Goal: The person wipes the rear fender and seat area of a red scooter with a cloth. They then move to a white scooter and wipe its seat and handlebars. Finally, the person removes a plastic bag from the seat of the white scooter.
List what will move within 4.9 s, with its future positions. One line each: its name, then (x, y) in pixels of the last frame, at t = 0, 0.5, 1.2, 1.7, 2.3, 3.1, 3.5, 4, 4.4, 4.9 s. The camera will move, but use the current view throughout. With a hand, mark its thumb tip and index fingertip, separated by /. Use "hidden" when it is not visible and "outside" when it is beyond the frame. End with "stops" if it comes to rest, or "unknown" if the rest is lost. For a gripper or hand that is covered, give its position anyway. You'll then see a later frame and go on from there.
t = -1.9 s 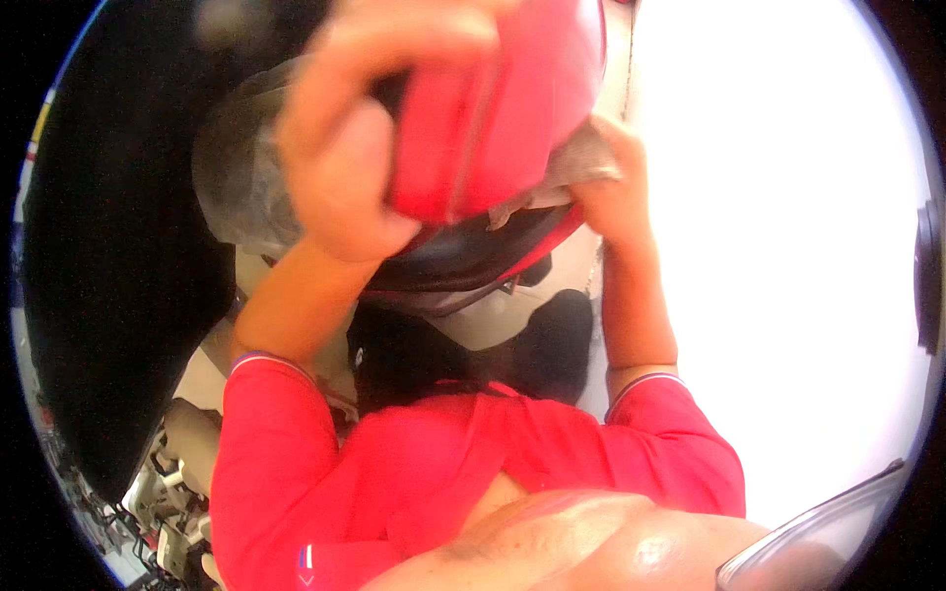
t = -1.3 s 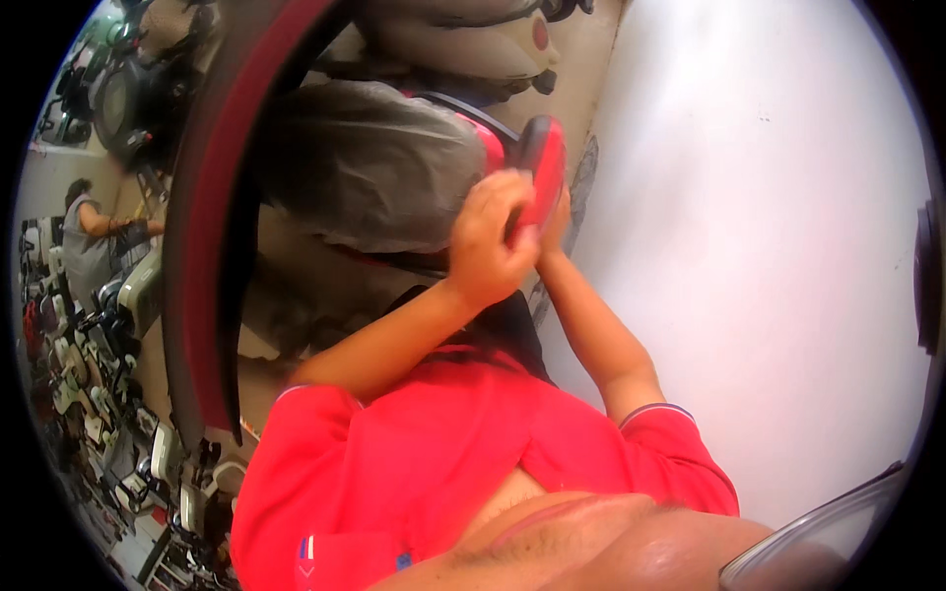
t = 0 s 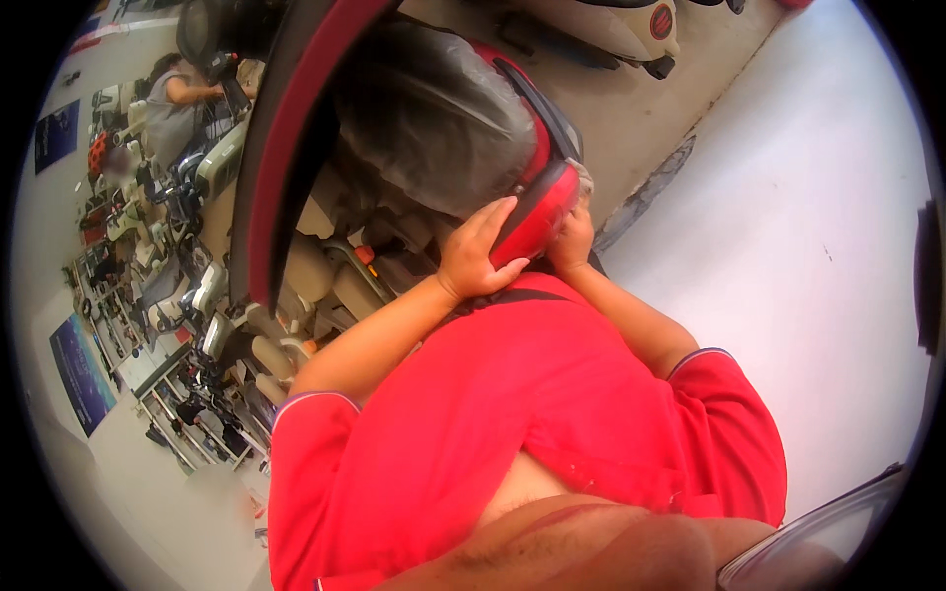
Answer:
grey-beige cleaning cloth: (579, 183) hidden hidden (638, 156) (691, 162) (595, 87) outside outside outside outside
left hand: (520, 260)/(513, 200) (555, 251)/(545, 191) (564, 245)/(545, 195) (540, 249)/(519, 225) (500, 244)/(501, 241) (507, 245)/(505, 246) (499, 264)/(499, 257) (499, 253)/(499, 251) (501, 235)/(499, 233) (497, 221)/(500, 220)
right hand: (553, 218)/(553, 208) (600, 197)/(603, 194) (622, 194)/(616, 178) (652, 165)/(653, 165) (697, 150)/(698, 152) (590, 53)/(587, 60) outside outside stops

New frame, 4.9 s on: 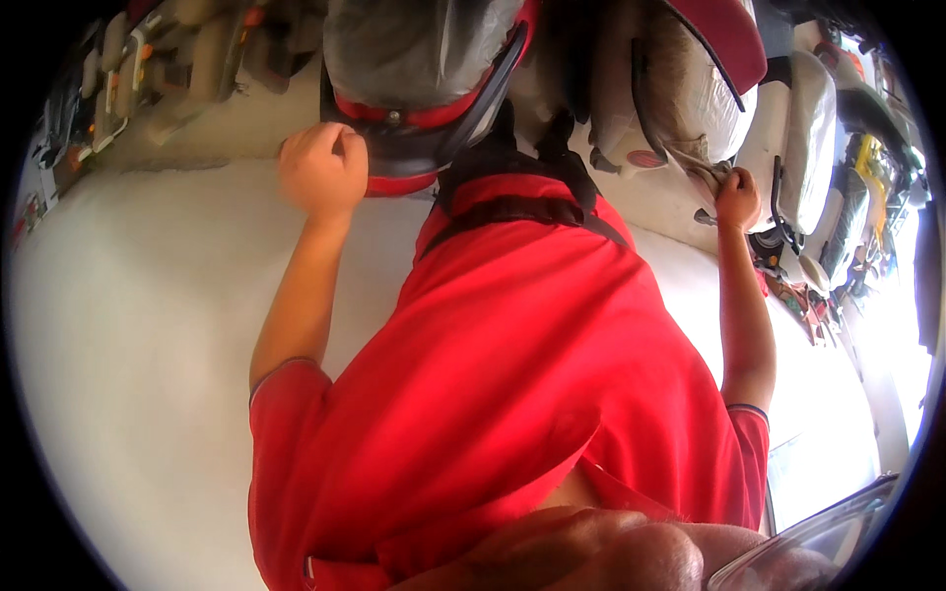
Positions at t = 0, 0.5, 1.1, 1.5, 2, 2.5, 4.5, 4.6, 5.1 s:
grey-beige cleaning cloth: (707, 176) (701, 169) (706, 175) (705, 176) (578, 85) (503, 93) (520, 113) (522, 115) (570, 123)
left hand: (346, 134)/(349, 135) (340, 131)/(339, 130) (341, 134)/(338, 134) (341, 132)/(340, 133) (334, 135)/(334, 134) (321, 132)/(325, 130) (289, 160)/(300, 157) (288, 161)/(298, 157) (310, 143)/(312, 138)
right hand: (734, 173)/(732, 170) (732, 173)/(731, 169) (733, 174)/(732, 169) (735, 174)/(732, 170) (589, 81)/(588, 76) (515, 71)/(486, 74) (513, 142)/(513, 141) (515, 145)/(515, 143) (567, 164)/(554, 153)

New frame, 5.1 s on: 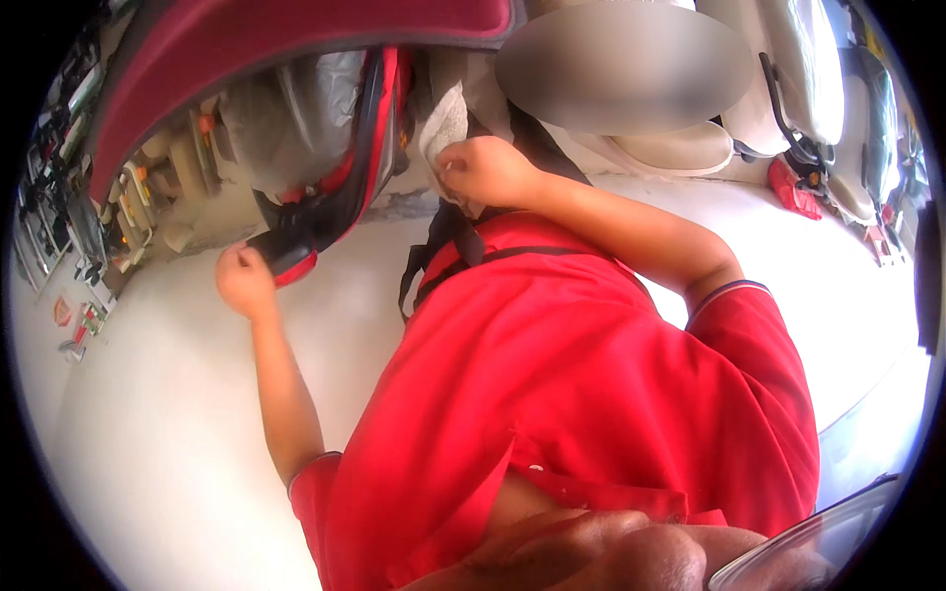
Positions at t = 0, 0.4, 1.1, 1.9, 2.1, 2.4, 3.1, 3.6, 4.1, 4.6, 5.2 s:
grey-beige cleaning cloth: (443, 133) (462, 187) (482, 141) (421, 118) (414, 140) (415, 140) (474, 177) (466, 182) (463, 187) (486, 175) (480, 161)
left hand: (247, 249)/(248, 244) (426, 165)/(447, 152) (459, 130)/(477, 127) (367, 134)/(441, 99) (377, 121)/(433, 94) (395, 123)/(426, 97) (420, 160)/(480, 153) (430, 165)/(448, 160) (435, 178)/(455, 179) (438, 169)/(447, 109) (460, 137)/(449, 115)
right hand: (451, 180)/(443, 170) (465, 180)/(459, 170) (498, 160)/(502, 129) (449, 130)/(437, 100) (445, 178)/(429, 121) (464, 188)/(467, 147) (500, 179)/(493, 183) (499, 182)/(511, 169) (502, 203)/(473, 184) (505, 171)/(499, 134) (500, 152)/(488, 141)

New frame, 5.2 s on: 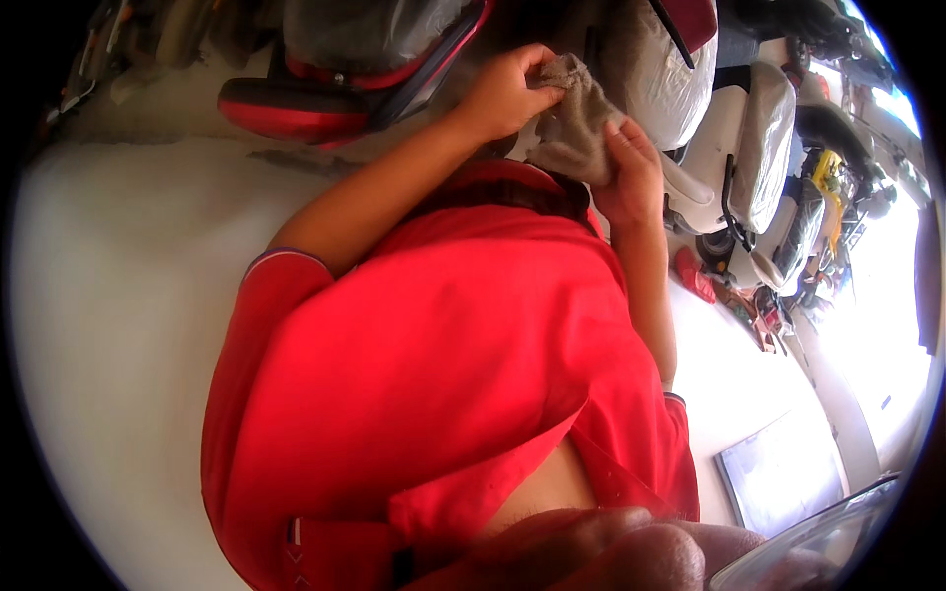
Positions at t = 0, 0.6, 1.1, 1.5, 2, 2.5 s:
grey-beige cleaning cloth: (573, 121) (547, 119) (492, 110) (503, 91) (493, 67) (508, 42)
left hand: (564, 96)/(562, 77) (545, 117)/(546, 95) (497, 106)/(496, 96) (503, 81)/(491, 68) (493, 57)/(484, 45) (503, 47)/(506, 38)
right hand: (607, 120)/(593, 110) (660, 146)/(669, 139) (678, 171)/(679, 171) (670, 160)/(669, 163) (672, 177)/(677, 178) (679, 189)/(680, 183)

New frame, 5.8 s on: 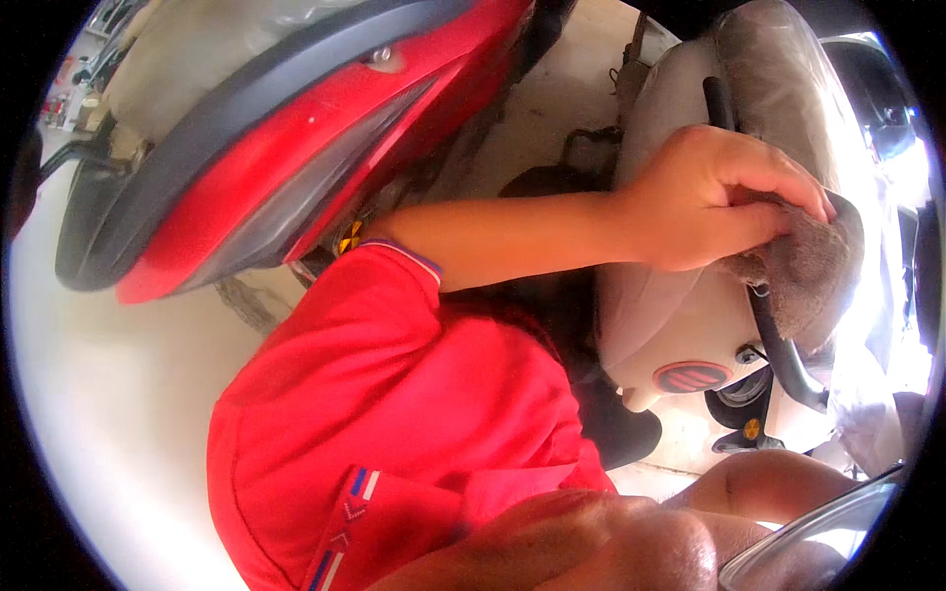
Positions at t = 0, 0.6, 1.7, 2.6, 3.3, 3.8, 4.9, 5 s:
grey-beige cleaning cloth: (801, 266) (781, 321) (231, 201) (359, 110) (305, 160) (320, 170) (514, 137) (558, 155)
left hand: (761, 220)/(798, 214) (783, 279)/(815, 272) (759, 263)/(750, 245) (759, 270)/(759, 247) (760, 262)/(757, 247) (761, 255)/(757, 243) (750, 260)/(756, 244) (747, 261)/(754, 243)
right hand: (878, 408)/(900, 385) (774, 355)/(838, 366) (262, 250)/(260, 155) (386, 143)/(383, 114) (327, 220)/(324, 186) (305, 244)/(315, 245) (494, 191)/(518, 159) (542, 212)/(564, 180)

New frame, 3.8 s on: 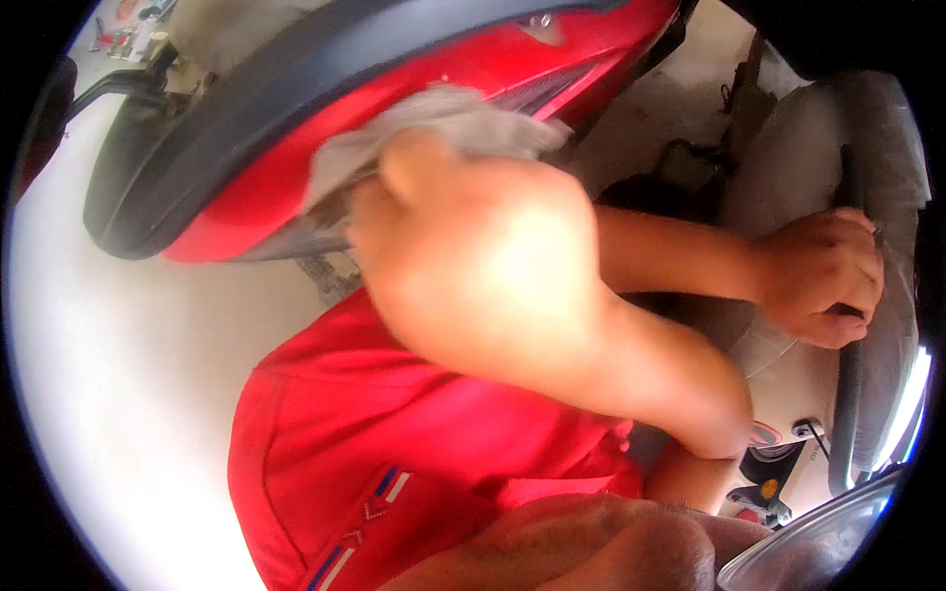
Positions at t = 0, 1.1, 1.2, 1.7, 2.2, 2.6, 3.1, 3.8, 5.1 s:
grey-beige cleaning cloth: (436, 133) (675, 150) (718, 185) (813, 260) outside (681, 21) (702, 93) (711, 159) (594, 114)
left hand: (854, 340)/(853, 325) (845, 344)/(854, 329) (843, 344)/(853, 328) (760, 197)/(802, 217) (698, 36)/outside (675, 19)/outside outside (703, 166)/(699, 154) (586, 130)/(579, 122)
right hand: (406, 218)/(417, 222) (640, 205)/(676, 178) (688, 246)/(718, 216) (778, 305)/(820, 285) (749, 262)/(782, 227) (763, 279)/(792, 249) (763, 274)/(784, 246) (766, 292)/(782, 269) (760, 295)/(773, 259)

